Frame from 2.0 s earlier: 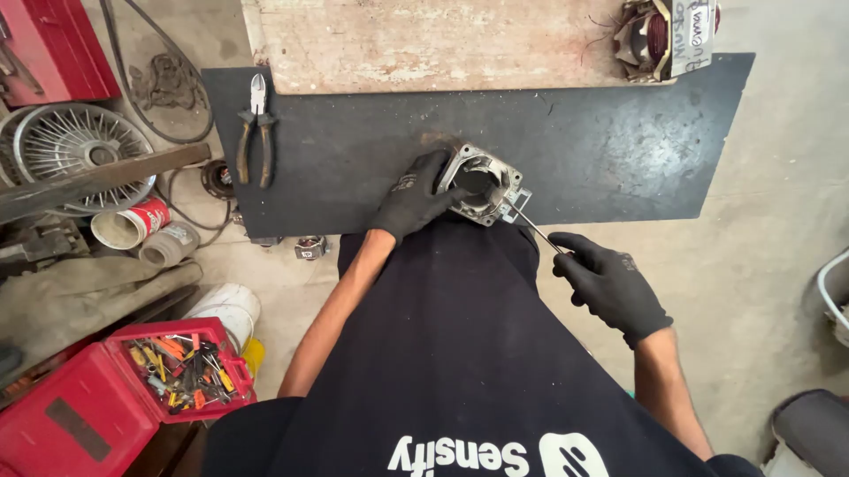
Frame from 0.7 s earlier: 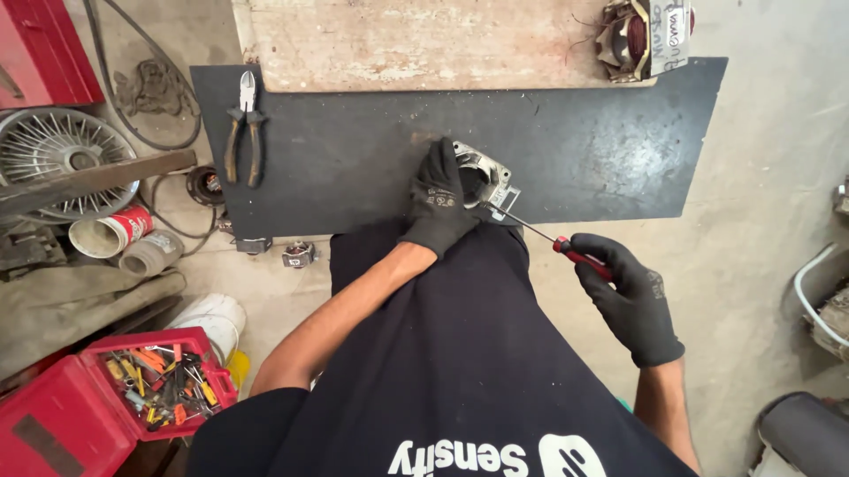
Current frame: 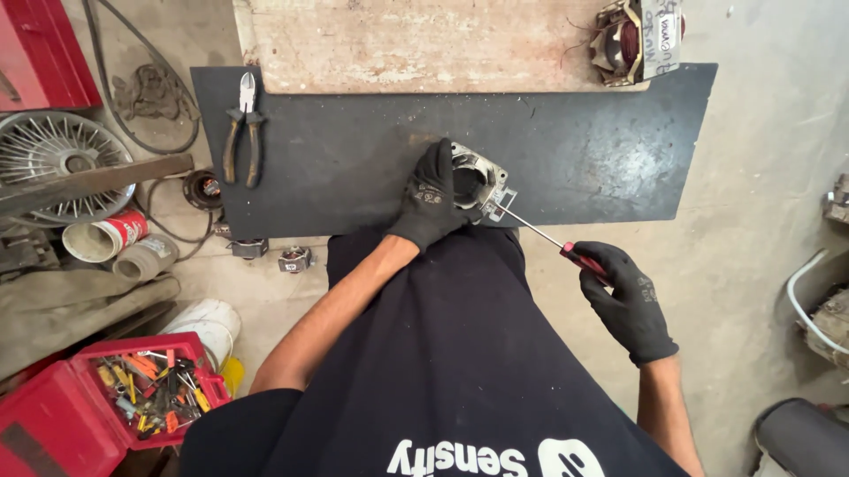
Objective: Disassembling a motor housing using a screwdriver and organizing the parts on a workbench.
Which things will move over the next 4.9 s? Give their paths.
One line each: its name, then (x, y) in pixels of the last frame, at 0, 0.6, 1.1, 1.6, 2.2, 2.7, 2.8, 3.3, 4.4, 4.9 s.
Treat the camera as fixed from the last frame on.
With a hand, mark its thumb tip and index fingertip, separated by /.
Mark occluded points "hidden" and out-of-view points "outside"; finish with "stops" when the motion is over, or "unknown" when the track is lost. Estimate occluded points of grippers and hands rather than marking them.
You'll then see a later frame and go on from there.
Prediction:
red-handled screwdriver: (560, 245) (558, 245) (537, 243) (535, 238) (520, 222) (545, 240) (542, 247) (539, 246) (539, 229) (532, 253)
left hand: (479, 209)/(448, 141) (473, 210)/(449, 144) (474, 211)/(450, 144) (474, 215)/(452, 143) (476, 206)/(454, 140) (469, 220)/(454, 142) (464, 220)/(454, 141) (468, 216)/(454, 143) (475, 222)/(453, 142) (488, 202)/(467, 139)
right hand: (581, 271)/(575, 246) (578, 275)/(572, 243) (550, 264)/(543, 239) (539, 256)/(543, 239) (537, 235)/(545, 233) (557, 267)/(546, 241) (555, 272)/(543, 253) (556, 274)/(540, 247) (566, 255)/(547, 233) (535, 272)/(529, 249)

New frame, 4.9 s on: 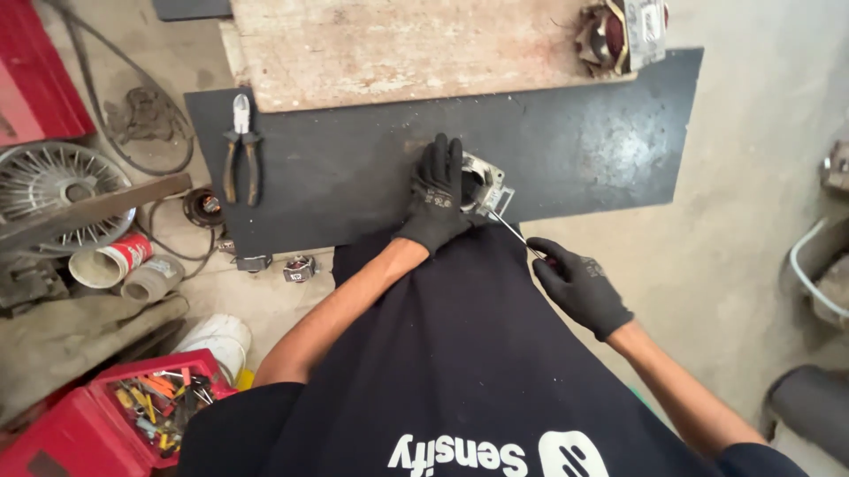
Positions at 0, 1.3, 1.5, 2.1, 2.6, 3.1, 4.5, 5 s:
red-handled screwdriver: (533, 248) (550, 229) (548, 218) (554, 214) (552, 214) (543, 213) (520, 221) (523, 216)
left hand: (486, 200)/(461, 140) (476, 207)/(458, 137) (472, 208)/(451, 138) (474, 209)/(457, 145) (474, 222)/(453, 144) (472, 219)/(451, 144) (485, 199)/(472, 144) (491, 146)/(466, 145)
right hand: (537, 267)/(530, 245) (558, 245)/(551, 230) (561, 242)/(550, 216) (564, 234)/(553, 212) (571, 234)/(555, 213) (549, 229)/(537, 212) (508, 227)/(513, 211) (516, 227)/(526, 222)

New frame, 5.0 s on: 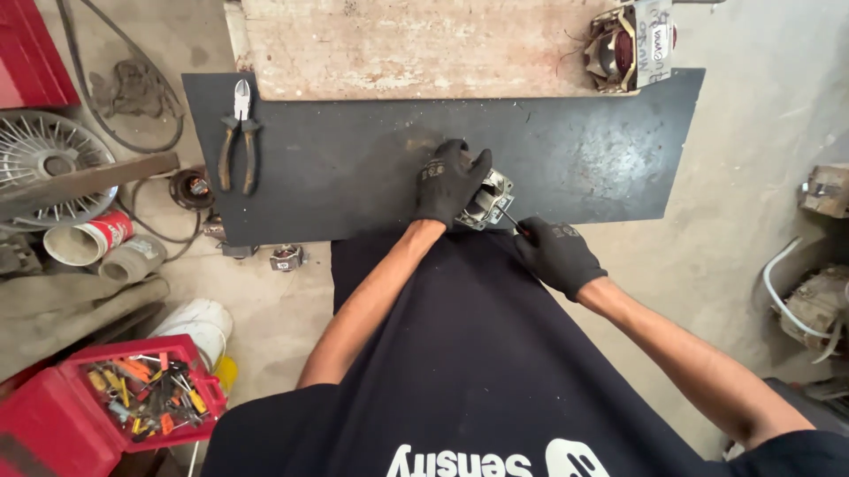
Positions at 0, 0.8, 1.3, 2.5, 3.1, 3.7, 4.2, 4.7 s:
square metal motor housing: (478, 193) (475, 190) (471, 187) (445, 183) stops
red-handled screwdriver: (520, 227) (512, 237) (509, 238) (505, 222) (493, 201) (512, 222) (547, 224) (534, 206)
left hand: (493, 155)/(468, 150) (492, 143)/(471, 143) (486, 138)/(469, 146) (406, 176)/(407, 157) (385, 156)/(411, 152) (432, 169)/(415, 153) (379, 161)/(383, 149) (436, 210)/(417, 155)
right hand: (513, 237)/(522, 232) (497, 232)/(498, 217) (491, 228)/(488, 224) (499, 253)/(496, 237) (500, 180)/(481, 207) (526, 210)/(516, 249) (641, 207)/(609, 244) (612, 188)/(584, 226)

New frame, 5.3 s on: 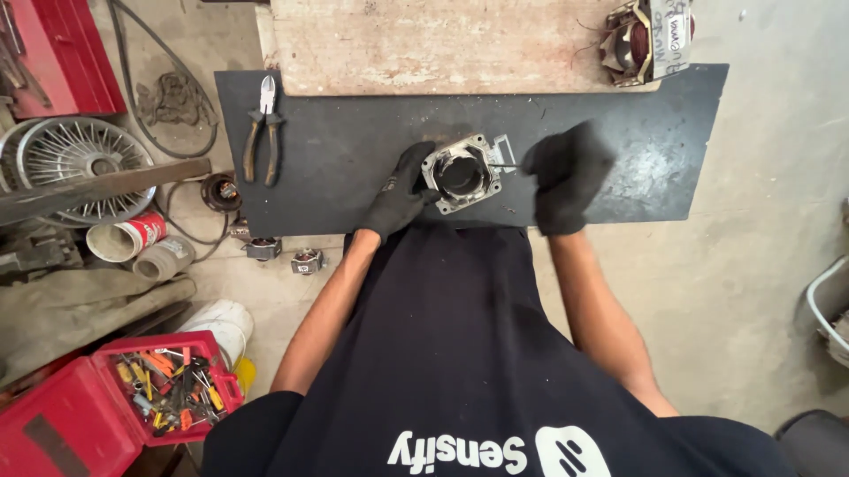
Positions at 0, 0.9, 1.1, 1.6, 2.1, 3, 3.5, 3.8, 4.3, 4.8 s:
red-handled screwdriver: (528, 167) (568, 197) (539, 213) (535, 237) (528, 237) (523, 223) (524, 225) (524, 226) (526, 227) (537, 225)
left hand: (441, 199)/(432, 150) (461, 192)/(452, 140) (460, 190)/(450, 141) (457, 191)/(447, 144) (452, 193)/(438, 145) (440, 194)/(431, 146) stops
right hand: (600, 113)/(578, 159) (589, 196)/(583, 183) (546, 233)/(540, 206) (541, 258)/(535, 233) (538, 259)/(529, 237) (530, 242)/(522, 225) (528, 246)/(528, 231) (526, 247)/(525, 229) (531, 244)/(524, 228) (549, 242)/(539, 226)

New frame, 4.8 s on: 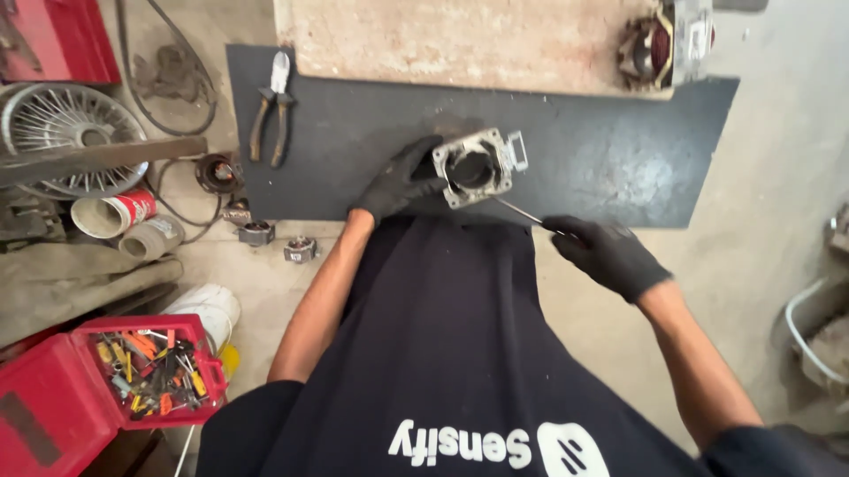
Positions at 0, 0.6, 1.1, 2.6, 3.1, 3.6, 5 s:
red-handled screwdriver: (545, 224) (554, 212) (555, 221) (529, 231) (535, 237) (545, 233) (505, 111)
left hand: (445, 185)/(439, 138) (446, 186)/(440, 139) (446, 183)/(435, 139) (476, 170)/(472, 115) (488, 178)/(483, 145) (453, 177)/(440, 147) (440, 186)/(437, 147)
right hand: (556, 242)/(546, 225) (557, 229)/(557, 211) (556, 233)/(553, 225) (538, 254)/(534, 231) (535, 248)/(532, 222) (550, 248)/(550, 229) (536, 85)/(507, 110)

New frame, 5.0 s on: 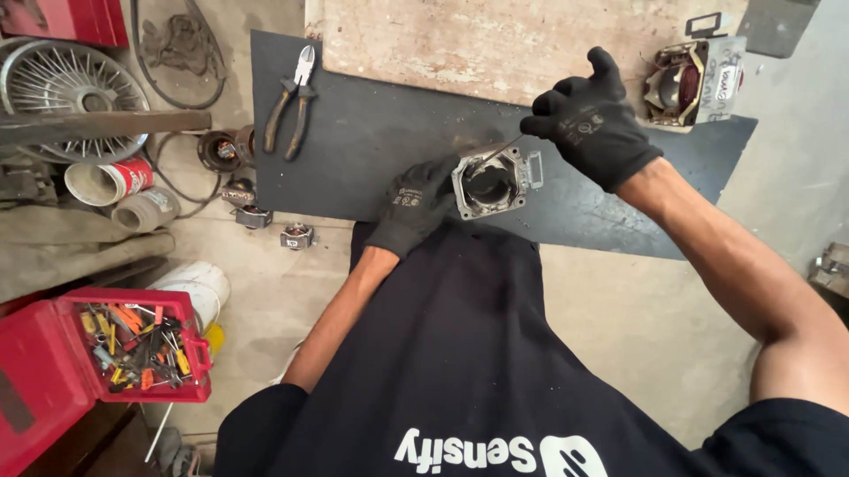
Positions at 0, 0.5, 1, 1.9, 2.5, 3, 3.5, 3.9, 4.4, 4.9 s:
square metal motor housing: (488, 183) (492, 181) (492, 179) (494, 177) (491, 182) (492, 181) (488, 175) (488, 174) (480, 174) (472, 176)
red-handled screwdriver: (531, 131) (522, 117) (524, 101) (552, 96) (594, 133) (586, 213) (568, 207) (577, 224) (587, 233) (587, 226)
left hand: (455, 197)/(456, 158) (456, 194)/(459, 157) (454, 193)/(458, 156) (448, 199)/(451, 157) (445, 219)/(435, 189) (502, 218)/(488, 156) (505, 214)/(495, 142) (514, 210)/(496, 138) (512, 218)/(505, 143) (508, 209)/(493, 149)
right hand: (565, 110)/(532, 130) (562, 77)/(567, 93) (566, 42)/(565, 49) (597, 45)/(606, 45) (603, 146)/(600, 130) (581, 230)/(589, 205) (569, 235)/(569, 215) (582, 227)/(575, 211) (597, 237)/(580, 225) (592, 236)/(586, 224)

